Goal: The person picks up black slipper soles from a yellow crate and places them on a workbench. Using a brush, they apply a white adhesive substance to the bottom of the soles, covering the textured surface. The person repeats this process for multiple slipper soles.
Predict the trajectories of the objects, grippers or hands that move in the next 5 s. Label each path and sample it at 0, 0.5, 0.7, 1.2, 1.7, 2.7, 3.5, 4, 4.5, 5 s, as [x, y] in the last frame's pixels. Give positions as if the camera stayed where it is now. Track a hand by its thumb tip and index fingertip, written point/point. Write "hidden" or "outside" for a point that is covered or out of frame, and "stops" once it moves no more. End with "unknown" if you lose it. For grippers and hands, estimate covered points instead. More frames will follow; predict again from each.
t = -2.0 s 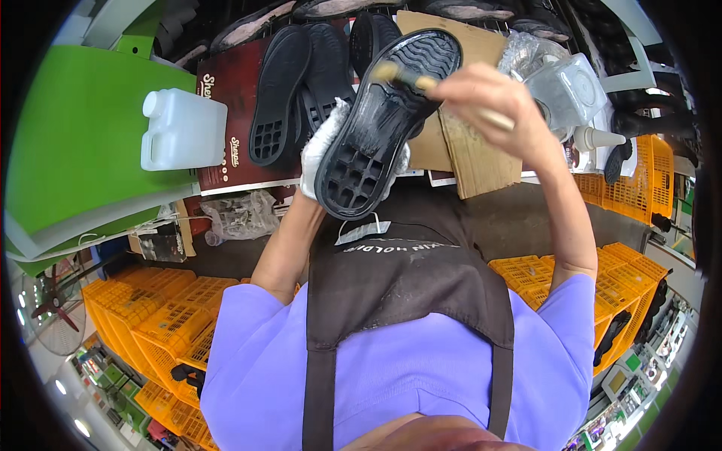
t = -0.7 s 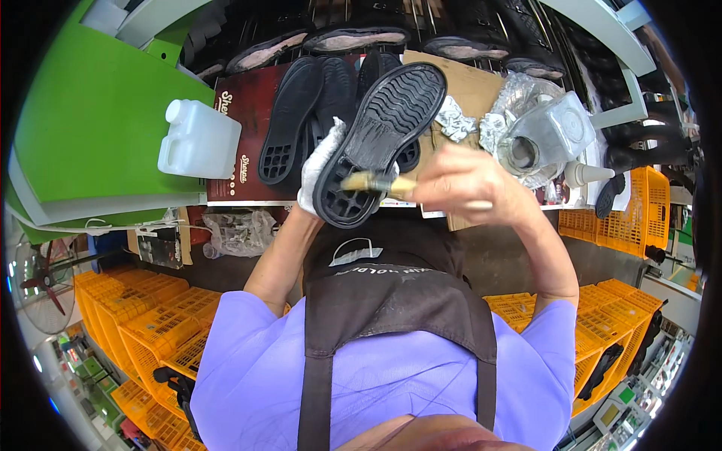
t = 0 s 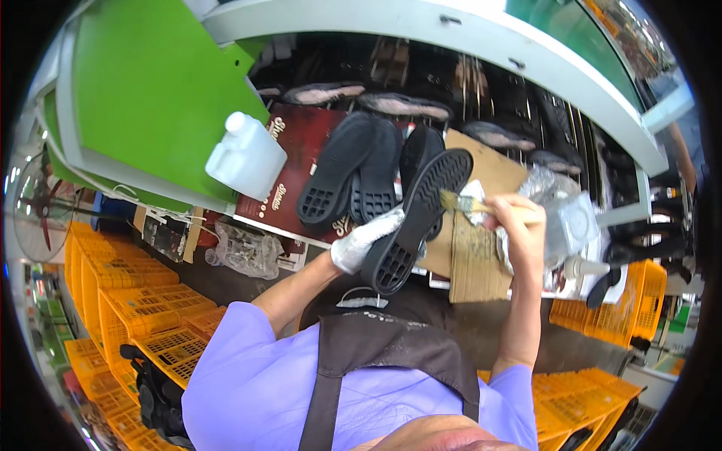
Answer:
wooden-handled glue brush: [483, 207] [531, 215] [510, 222] [482, 244] [495, 242] [554, 255] [540, 270] [555, 267] [496, 241] [477, 228]
black slipper sole: [417, 220] outside outside outside hidden hidden hidden hidden hidden hidden
black slipper sole: [336, 167] [336, 167] [336, 167] [336, 167] [336, 167] [384, 169] [430, 203] [423, 191] [426, 205] [422, 207]
left hand: [393, 216]/[421, 219] outside outside outside [343, 127]/[330, 90] [365, 175]/[393, 176] [427, 219]/[443, 192] [457, 223]/[451, 175] [474, 231]/[460, 178] [471, 233]/[455, 178]
right hand: [498, 202]/[491, 204] [548, 215]/[537, 211] [527, 220]/[515, 217] [494, 240]/[484, 239] [508, 243]/[499, 237] [548, 241]/[546, 247] [534, 275]/[534, 266] [561, 264]/[556, 261] [503, 245]/[501, 239] [481, 227]/[477, 226]

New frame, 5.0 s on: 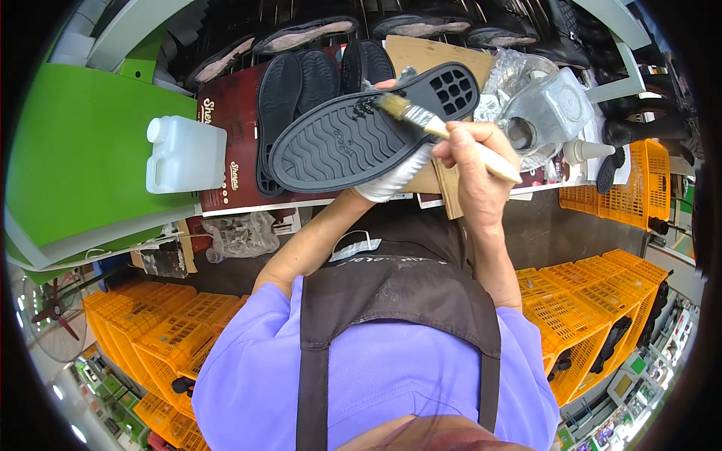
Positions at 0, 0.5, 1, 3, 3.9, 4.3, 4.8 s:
wooden-handled glue brush: [449, 134] [460, 127] [410, 146] [442, 115] [419, 170] [413, 180] [397, 176]
black slipper sole: [375, 129] [375, 128] [388, 128] [390, 149] [370, 122] [377, 143] [388, 174]
left hand: [444, 141]/[403, 83] [441, 135]/[405, 84] [404, 112]/[414, 92] [343, 131]/[403, 139] [331, 99]/[380, 101] [354, 120]/[381, 114] [371, 163]/[396, 155]
right hand: [453, 132]/[449, 132] [466, 125]/[460, 125] [410, 139]/[403, 141] [442, 106]/[433, 112] [416, 163]/[408, 165] [415, 174]/[408, 174] [409, 182]/[398, 171]

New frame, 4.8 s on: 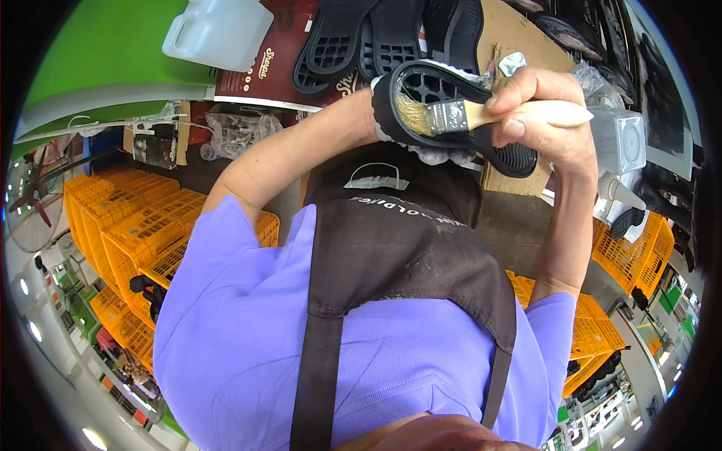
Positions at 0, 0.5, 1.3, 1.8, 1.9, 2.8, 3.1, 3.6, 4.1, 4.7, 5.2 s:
wooden-handled glue brush: [491, 114] [521, 132] [502, 89] [435, 84] [444, 75] [508, 64] [467, 115] [451, 126] [522, 31] [424, 140] [490, 60]
black slipper sole: [457, 113] [441, 115] [408, 69] [422, 73] [410, 87] [427, 73] [427, 75] [419, 66] [423, 68] [410, 57] [414, 67]
left hand: [448, 92]/[476, 97] [430, 79]/[457, 93] [475, 80]/[484, 44] [457, 95]/[473, 81] [461, 112]/[479, 97] [374, 26]/[441, 50] [384, 37]/[437, 61] [376, 36]/[425, 49] [396, 65]/[422, 56] [358, 28]/[413, 37] [373, 45]/[421, 55]
right hand: [505, 126]/[491, 110] [533, 148]/[526, 136] [510, 84]/[502, 84] [427, 81]/[418, 84] [435, 69]/[428, 74] [499, 88]/[500, 65] [474, 136]/[465, 114] [449, 144]/[449, 121] [521, 18]/[510, 26] [443, 161]/[420, 143] [481, 82]/[480, 58]

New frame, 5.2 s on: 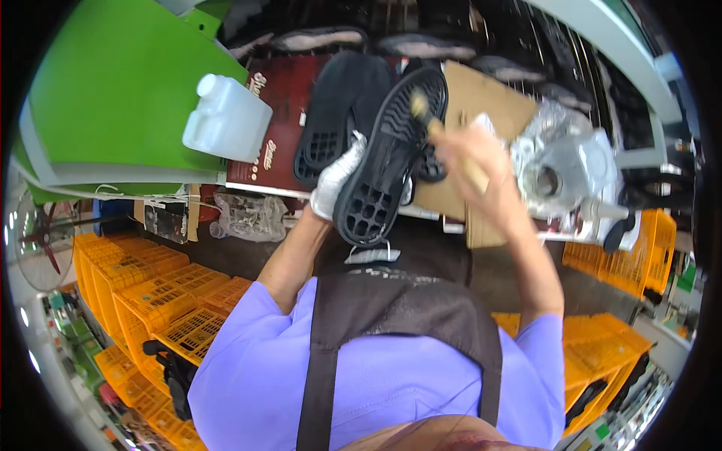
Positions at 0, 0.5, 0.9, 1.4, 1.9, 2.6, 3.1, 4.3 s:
wooden-handled glue brush: [448, 141] [537, 151] [519, 143] [519, 160] [579, 204] [569, 208] [569, 212] [462, 175]
black slipper sole: [390, 156] [360, 122] hidden hidden hidden hidden hidden hidden
black slipper sole: [415, 78] [415, 78] [415, 78] [415, 78] [406, 97] [440, 114] [470, 141] [427, 144]
left hand: [356, 141]/[395, 145] [305, 112]/[374, 113] unknown
right hand: [444, 161]/[438, 142] [548, 181]/[541, 158] [528, 157]/[522, 140] [527, 166]/[520, 153] [578, 197]/[575, 192] [567, 198]/[564, 199] [562, 209]/[563, 205] [460, 179]/[461, 169]

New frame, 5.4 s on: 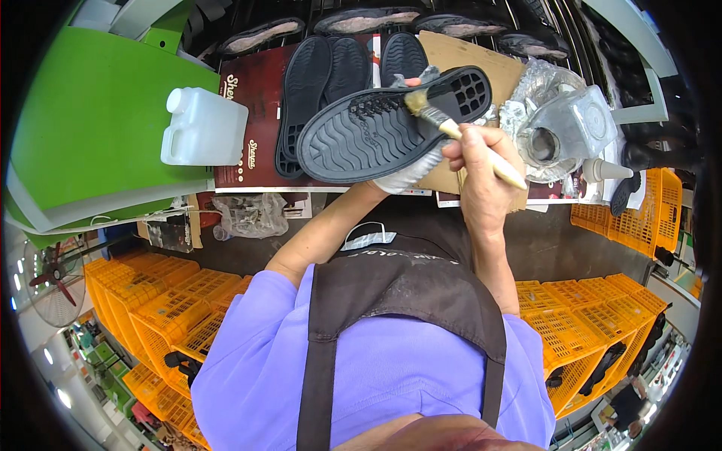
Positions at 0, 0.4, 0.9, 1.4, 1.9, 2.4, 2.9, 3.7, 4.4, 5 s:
wooden-handled glue brush: [465, 138] [414, 145] [423, 140] [470, 104] [472, 96] [437, 140] [425, 169] [410, 178] [459, 171] [464, 128]
black slipper sole: [395, 126] [401, 128] [401, 135] [433, 158] [416, 147] [393, 129] [381, 115] [386, 161] [387, 176] [337, 132]
left hand: [445, 135]/[427, 88] [407, 122]/[425, 104] [435, 153]/[436, 162] [438, 212]/[451, 189] [381, 129]/[424, 134] [344, 97]/[407, 106] [341, 83]/[395, 82] [384, 145]/[412, 136] [362, 137]/[392, 154] [420, 134]/[410, 80]
right hand: [468, 132]/[461, 131] [416, 139]/[407, 142] [421, 135]/[411, 136] [468, 97]/[460, 99] [472, 90]/[462, 91] [431, 135]/[424, 133] [420, 167]/[414, 164] [417, 189]/[407, 174] [470, 181]/[460, 171] [472, 125]/[468, 124]

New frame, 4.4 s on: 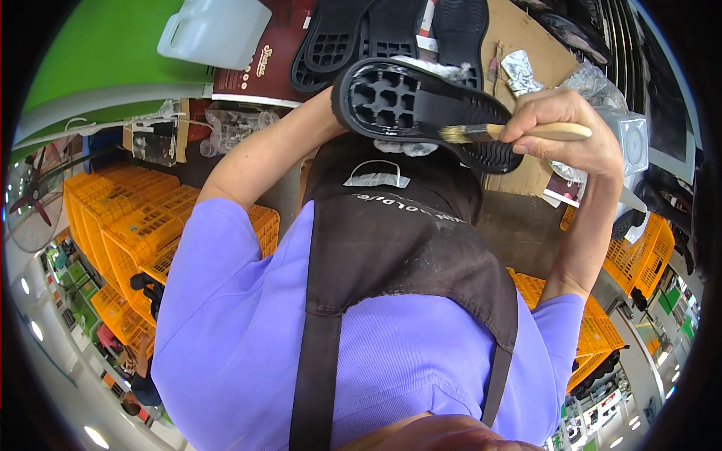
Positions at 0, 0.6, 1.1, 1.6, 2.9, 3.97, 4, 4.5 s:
wooden-handled glue brush: [513, 133] [542, 91] [454, 79] [455, 60] [525, 49] [508, 40] [509, 35] [520, 15]
black slipper sole: [429, 113] [389, 46] [410, 65] [425, 88] [426, 78] [431, 62] [431, 62] [415, 60]
left hand: [412, 61]/[441, 90] [484, 79]/[489, 22] [441, 63]/[452, 34] [469, 138]/[482, 108] [388, 36]/[447, 64] [416, 64]/[425, 21] [415, 64]/[425, 23] [374, 30]/[439, 56]
right hand: [522, 148]/[514, 134] [553, 92]/[546, 89] [444, 75]/[432, 71] [446, 62]/[436, 72] [516, 55]/[514, 39] [493, 25]/[482, 38] [496, 22]/[487, 31] [502, 15]/outside

